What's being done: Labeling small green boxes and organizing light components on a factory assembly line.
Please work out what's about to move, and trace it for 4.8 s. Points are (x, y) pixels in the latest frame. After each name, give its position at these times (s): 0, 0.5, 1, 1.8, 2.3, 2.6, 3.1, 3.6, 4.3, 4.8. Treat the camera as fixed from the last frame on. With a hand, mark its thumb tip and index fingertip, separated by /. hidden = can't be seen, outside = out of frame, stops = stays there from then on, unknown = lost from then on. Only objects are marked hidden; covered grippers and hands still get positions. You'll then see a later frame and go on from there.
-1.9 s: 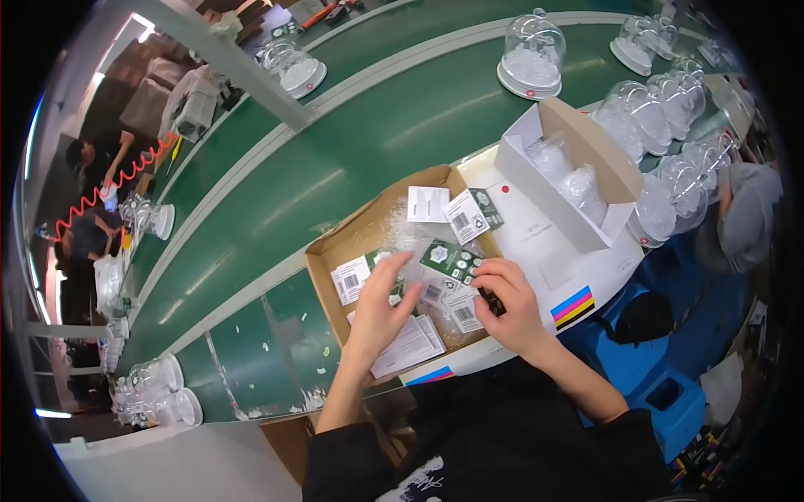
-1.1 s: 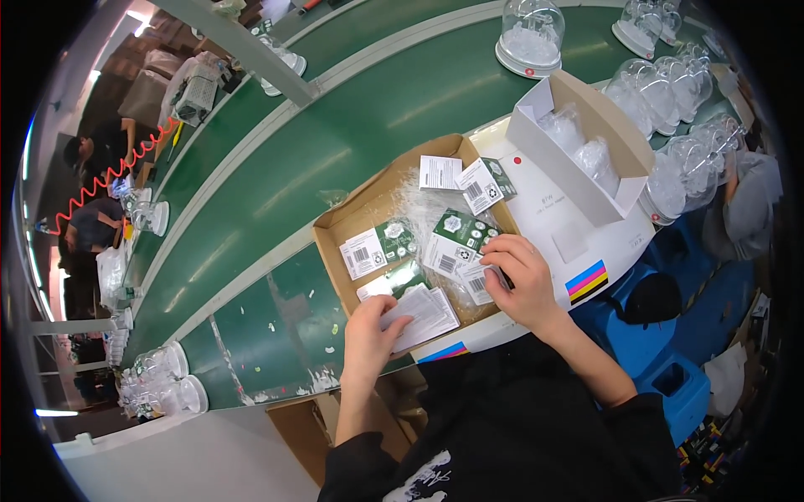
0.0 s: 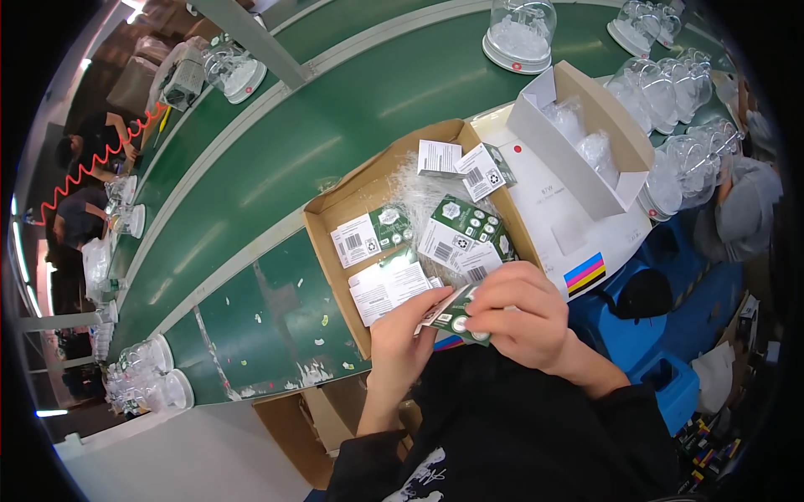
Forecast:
green and white hang tag: (457, 315) (420, 310) (442, 357) (407, 332) (437, 315) (451, 312) (455, 310) (471, 354) (469, 344) (459, 354)
clear plastic tag loop: hidden hidden hidden (424, 206) (468, 290) (471, 286) (486, 302) (463, 312) (457, 319) (453, 324)
left hand: (436, 314)/(443, 295) (402, 312)/(419, 296) (436, 347)/(451, 344) (409, 327)/(406, 313) (437, 311)/(433, 295) (450, 308)/(443, 289) (458, 308)/(451, 291) (449, 311)/(468, 314) (459, 314)/(462, 311) (428, 315)/(437, 314)
right hand: (480, 318)/(476, 320) (452, 355)/(449, 342) (409, 201)/(403, 194) (436, 205)/(429, 200) (471, 295)/(469, 287) (475, 290)/(479, 282) (480, 285)/(482, 278) (470, 322)/(471, 313) (477, 372)/(477, 361) (477, 334)/(465, 331)

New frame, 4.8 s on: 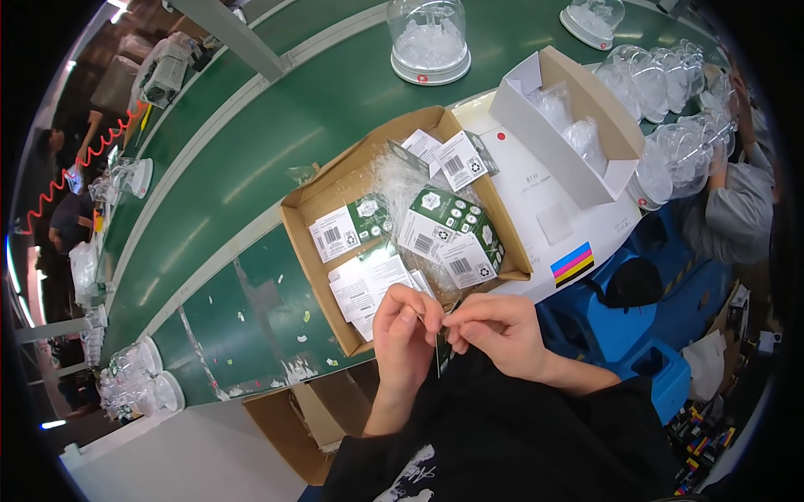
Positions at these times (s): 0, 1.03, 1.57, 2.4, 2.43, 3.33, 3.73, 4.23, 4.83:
green and white hang tag: (441, 351) (457, 323) (461, 308) (460, 305) (461, 306) (459, 309) (457, 286) (457, 321) (420, 304)
clear plastic tag loop: (433, 320) (457, 317) (459, 307) (461, 306) (462, 307) (458, 309) (455, 306) (453, 304) (437, 271)
left hand: (407, 311)/(417, 310) (446, 322)/(437, 302) (447, 314)/(437, 293) (450, 311)/(438, 287) (451, 312)/(438, 287) (451, 315)/(444, 300) (448, 316)/(445, 299) (446, 316)/(437, 291) (410, 300)/(411, 276)
right hand: (460, 329)/(446, 326) (470, 323)/(467, 315) (470, 312)/(466, 302) (471, 311)/(469, 301) (471, 311)/(469, 300) (469, 310)/(468, 303) (471, 310)/(469, 302) (473, 310)/(472, 303) (459, 268)/(462, 265)

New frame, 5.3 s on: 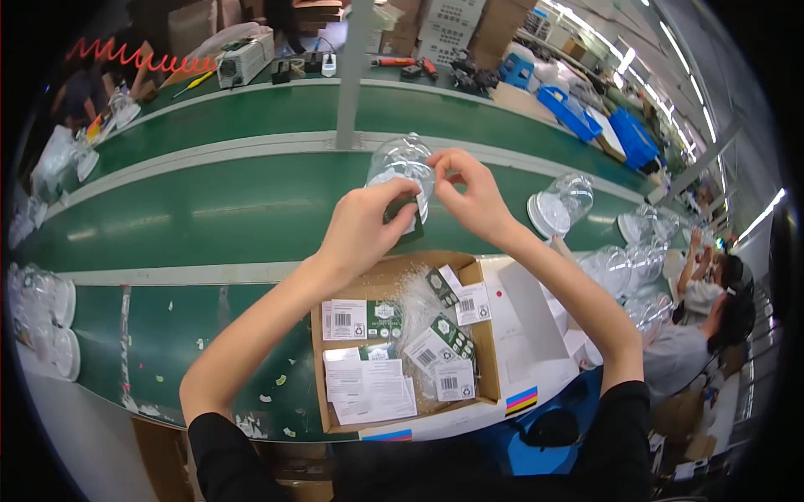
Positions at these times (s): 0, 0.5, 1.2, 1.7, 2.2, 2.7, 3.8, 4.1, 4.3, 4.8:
green and white hang tag: (412, 213) (396, 174) (384, 163) (375, 156) (370, 164) (341, 150) hidden hidden (293, 57) (293, 57)
clear plastic tag loop: (425, 176) (409, 139) hidden hidden hidden hidden hidden hidden hidden hidden
clear dome light with white base: (402, 178) (402, 178) (402, 178) (402, 178) (402, 178) (393, 183) (308, 57) (323, 35) (413, 118) (413, 118)
left hand: (410, 207)/(415, 190) (406, 149)/(402, 133) (387, 146)/(387, 127) (378, 152)/(381, 142) (371, 155)/(370, 146) (346, 152)/(344, 138) (246, 91)/(228, 103) (285, 79)/(261, 76) (277, 106)/(268, 113) (309, 351)/(316, 325)
right hand: (438, 183)/(439, 180) (420, 134)/(419, 138) (401, 138)/(393, 143) (377, 148)/(369, 154) (371, 151)/(359, 153) (389, 192)/(393, 183) (410, 235)/(439, 198) (405, 236)/(432, 196) (399, 237)/(428, 197) (391, 221)/(421, 192)

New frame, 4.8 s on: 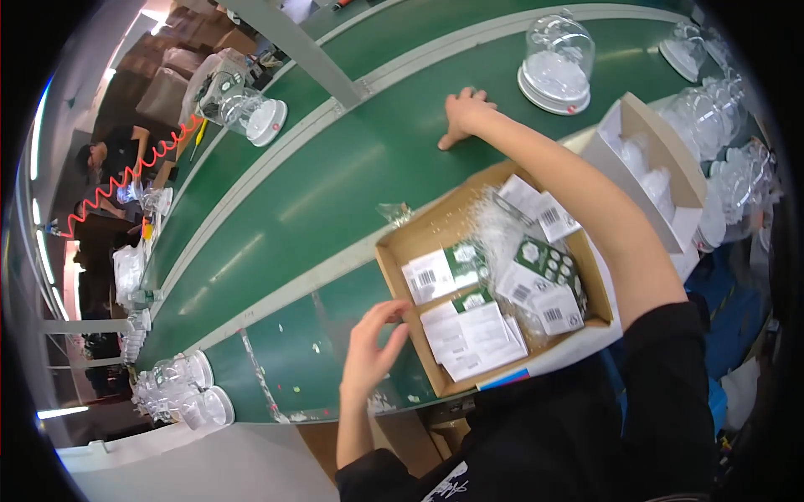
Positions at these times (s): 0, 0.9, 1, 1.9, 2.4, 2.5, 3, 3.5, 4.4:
green and white hang tag: (457, 321) (432, 352) (451, 357) (475, 332) (453, 328) (451, 330) (446, 308) (457, 315) (534, 349)
clear plastic tag loop: hidden hidden hidden (600, 289) hidden hidden hidden hidden (578, 336)
left hand: (405, 323)/(403, 297) (433, 366)/(411, 343) (448, 373)/(422, 346) (453, 333)/(449, 330) (427, 333)/(423, 318) (419, 336)/(414, 317) (440, 338)/(409, 302) (442, 331)/(430, 322) (528, 353)/(523, 345)
right hand: (445, 147)/(461, 101) (486, 239)/(481, 233) (480, 233)/(481, 231) (590, 290)/(580, 289) (579, 293)/(571, 280) (569, 299)/(560, 287) (550, 312)/(541, 303) (555, 308)/(544, 302) (585, 330)/(580, 319)

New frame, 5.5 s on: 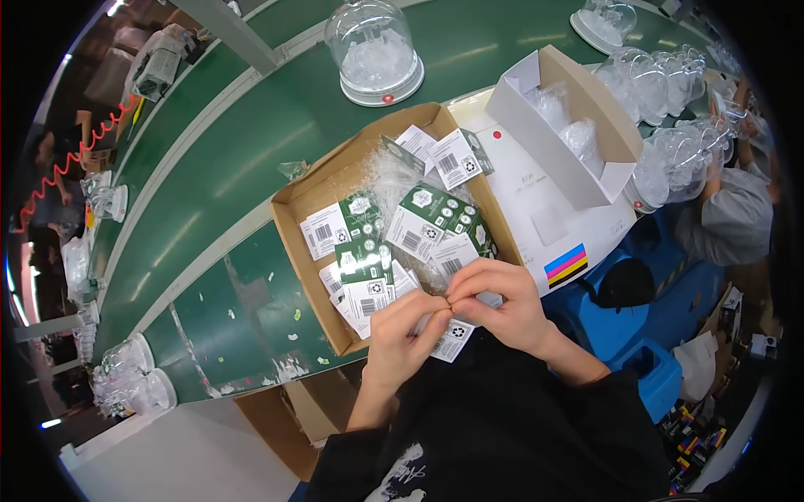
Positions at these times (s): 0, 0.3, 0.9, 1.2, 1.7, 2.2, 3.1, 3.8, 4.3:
green and white hang tag: (451, 339) (443, 345) (452, 330) (459, 325) (470, 295) (473, 281) (500, 323) (454, 293) (450, 296)
clear plastic tag loop: (447, 305) (446, 301) (446, 302) (450, 299) hidden hidden (485, 290) (456, 292) (449, 275)
left hand: (443, 311)/(443, 306) (428, 316)/(429, 292) (436, 311)/(434, 296) (443, 310)/(443, 295) (467, 294)/(457, 288) (454, 286)/(445, 286) (471, 298)/(471, 292) (443, 288)/(439, 276) (424, 280)/(420, 265)
right hand: (457, 307)/(457, 298) (458, 301)/(458, 294) (460, 303)/(455, 298) (462, 300)/(460, 297) (485, 275)/(487, 278) (495, 271)/(487, 266) (507, 280)/(506, 262) (461, 306)/(463, 292) (465, 288)/(472, 275)

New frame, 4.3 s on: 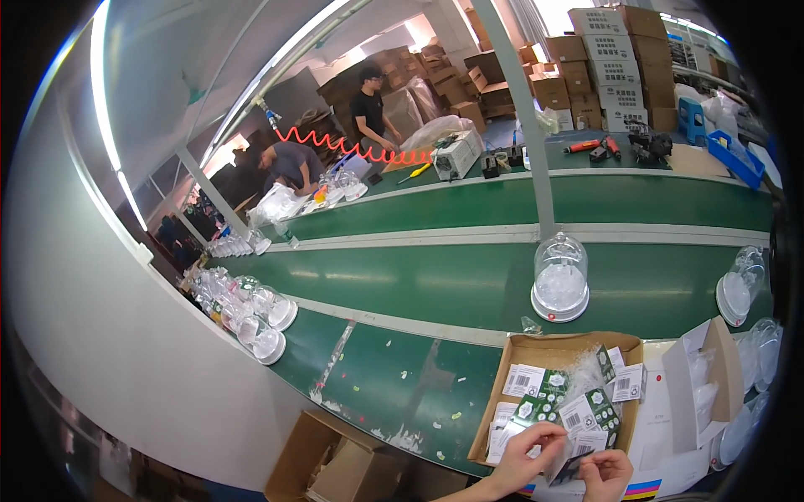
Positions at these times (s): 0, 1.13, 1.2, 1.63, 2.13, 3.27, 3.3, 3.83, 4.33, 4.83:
green and white hang tag: (568, 466) hidden hidden (562, 479) (562, 478) hidden hidden (509, 327) (500, 274) (477, 273)
clear plastic tag loop: (578, 452) hidden hidden (567, 471) (564, 474) hidden hidden (506, 303) (485, 241) hidden
left hand: (560, 447)/(565, 437) (562, 475)/(564, 452) (560, 475)/(561, 451) (560, 476)/(561, 444) (554, 477)/(560, 441) (484, 403)/(483, 372) (485, 398)/(483, 369) (501, 328)/(503, 300) (483, 258)/(478, 236) (475, 249)/(476, 232)
right hand: (582, 464)/(592, 458) (570, 473)/(581, 465) (568, 474)/(576, 467) (573, 474)/(576, 470) (568, 478)/(574, 470) (497, 411)/(503, 406) (497, 405)/(502, 401) (515, 303)/(514, 299) (488, 237)/(491, 237) (481, 235)/(486, 237)

